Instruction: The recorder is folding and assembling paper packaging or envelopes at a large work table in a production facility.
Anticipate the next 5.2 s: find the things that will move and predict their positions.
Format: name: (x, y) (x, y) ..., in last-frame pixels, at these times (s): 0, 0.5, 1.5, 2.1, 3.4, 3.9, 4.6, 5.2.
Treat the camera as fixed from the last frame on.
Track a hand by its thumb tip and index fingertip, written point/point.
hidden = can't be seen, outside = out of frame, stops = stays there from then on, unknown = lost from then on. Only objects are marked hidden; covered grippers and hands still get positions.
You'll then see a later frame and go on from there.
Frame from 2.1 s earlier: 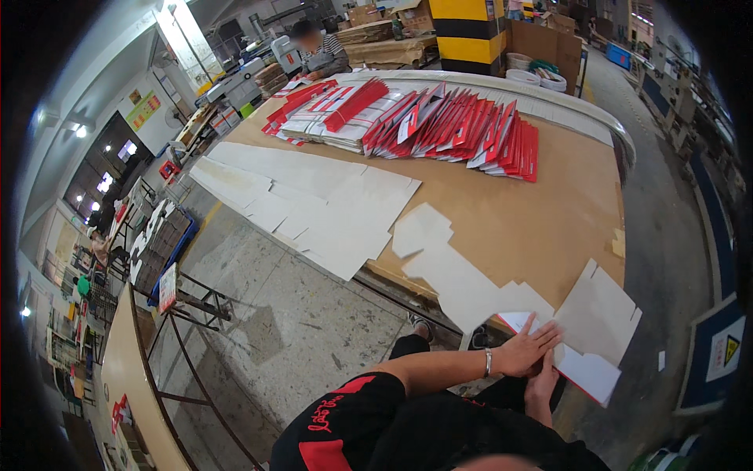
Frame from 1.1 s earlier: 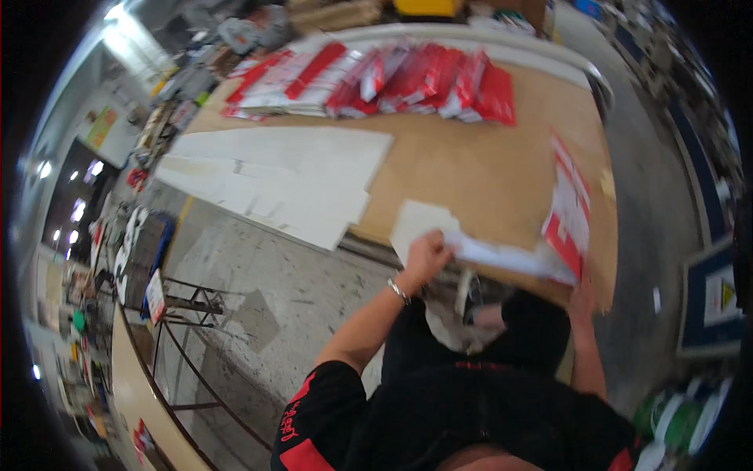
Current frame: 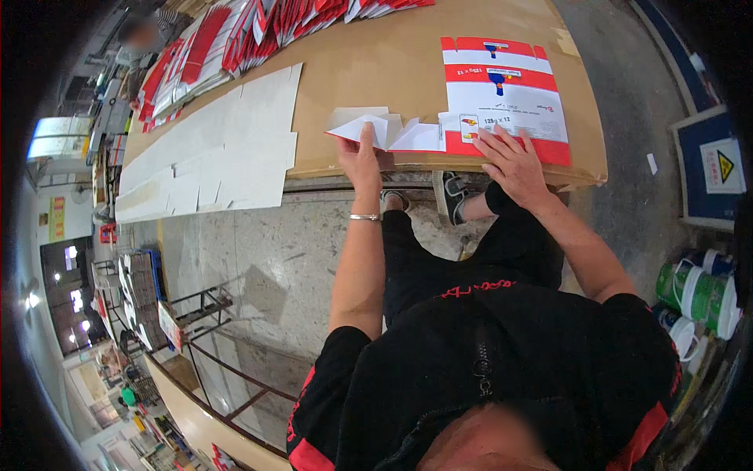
red and white printed carton blank: (485, 108) (499, 104) (502, 108) (514, 123) hidden hidden hidden hidden
red and white printed carton blank: hidden hidden hidden hidden (367, 117) (473, 129) (471, 119) (538, 135)
left hand: (363, 127)/(344, 125) (429, 154)/(431, 121) (440, 158)/(440, 131) (473, 137)/(445, 116) (406, 191)/(404, 159) (426, 163)/(416, 160) (478, 153)/(471, 131) (515, 204)/(514, 145)
right hand: (487, 167)/(477, 141) (498, 150)/(477, 128) (499, 163)/(476, 143) (495, 222)/(486, 207) (452, 154)/(439, 148) (570, 191)/(567, 180) (577, 166)/(600, 157) (563, 164)/(562, 158)

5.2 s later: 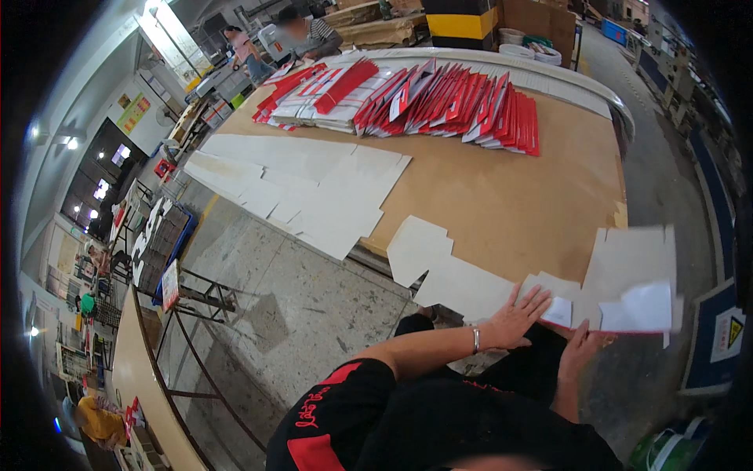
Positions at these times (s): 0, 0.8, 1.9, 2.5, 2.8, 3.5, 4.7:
red and white printed carton blank: (571, 294) (541, 279) (526, 259) (539, 258) (538, 259) (541, 260) (552, 129)
left hand: (531, 346)/(549, 298) (447, 277)/(447, 271) (437, 241)/(431, 234) (477, 288)/(487, 261) (476, 287)/(486, 261) (489, 276)/(484, 239) (347, 264)/(341, 241)
right hand: (582, 323)/(583, 319) (578, 303)/(586, 279) (513, 309)/(514, 282) (524, 300)/(511, 279) (521, 305)/(509, 283) (525, 310)/(514, 287) (556, 137)/(557, 135)

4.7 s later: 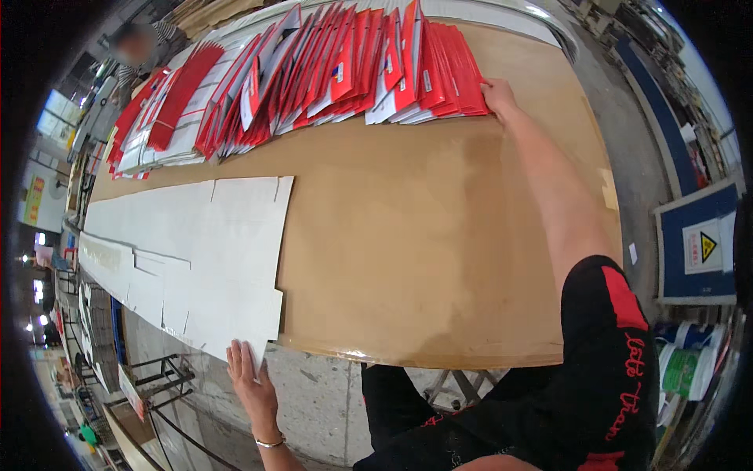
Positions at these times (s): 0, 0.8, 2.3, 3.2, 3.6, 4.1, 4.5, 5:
red and white printed carton blank: (229, 265) (467, 313) (516, 309) (503, 295) (494, 286) (491, 288) (491, 281) (490, 281)
left hand: (264, 364)/(242, 341) (404, 376)/(414, 346) (505, 360)/(516, 320) (406, 343)/(397, 339) (451, 336)/(416, 292) (447, 340)/(416, 294) (441, 337)/(413, 291) (441, 338)/(414, 291)
right hand: (476, 83)/(476, 80) (555, 358)/(552, 358) (549, 325)/(555, 311) (553, 300)/(555, 277) (500, 335)/(498, 305) (459, 343)/(451, 308) (456, 336)/(448, 308) unknown

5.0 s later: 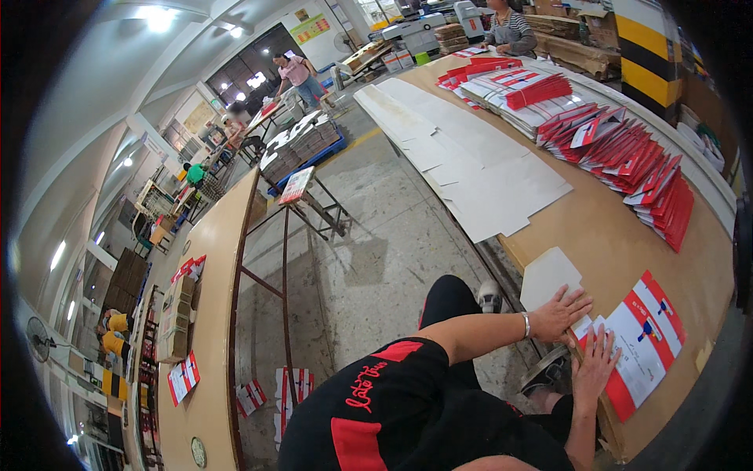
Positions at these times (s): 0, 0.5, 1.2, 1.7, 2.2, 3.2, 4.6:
red and white printed carton blank: (624, 341) (624, 342) (633, 339) (622, 340) (624, 333) (631, 337) (621, 361)
left hand: (570, 350)/(588, 305) (570, 356)/(590, 309) (591, 359)/(608, 315) (574, 363)/(593, 317) (558, 339)/(580, 300) (538, 326)/(562, 293) (525, 301)/(537, 296)

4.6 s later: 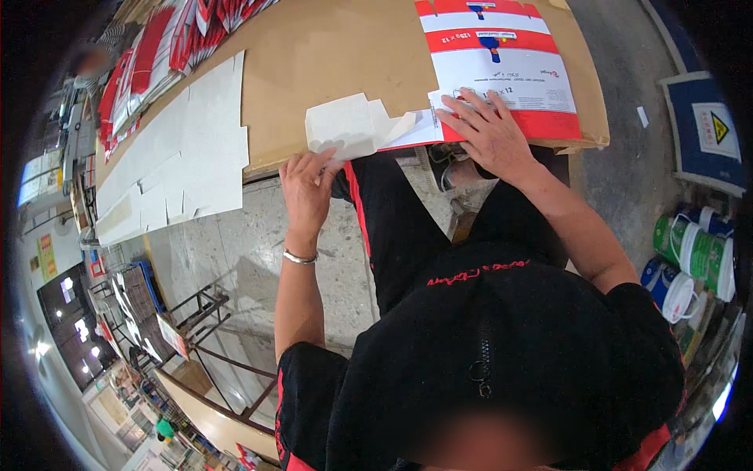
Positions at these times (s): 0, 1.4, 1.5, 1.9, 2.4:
red and white printed carton blank: (482, 85) (520, 79) (521, 81) (520, 83) (518, 89)
left hand: (335, 170)/(335, 154) (438, 131)/(444, 96) stops
right hand: (468, 138)/(443, 112) (506, 127)/(476, 110) (505, 130)/(477, 113) (505, 139)/(478, 120) (495, 152)/(479, 122)

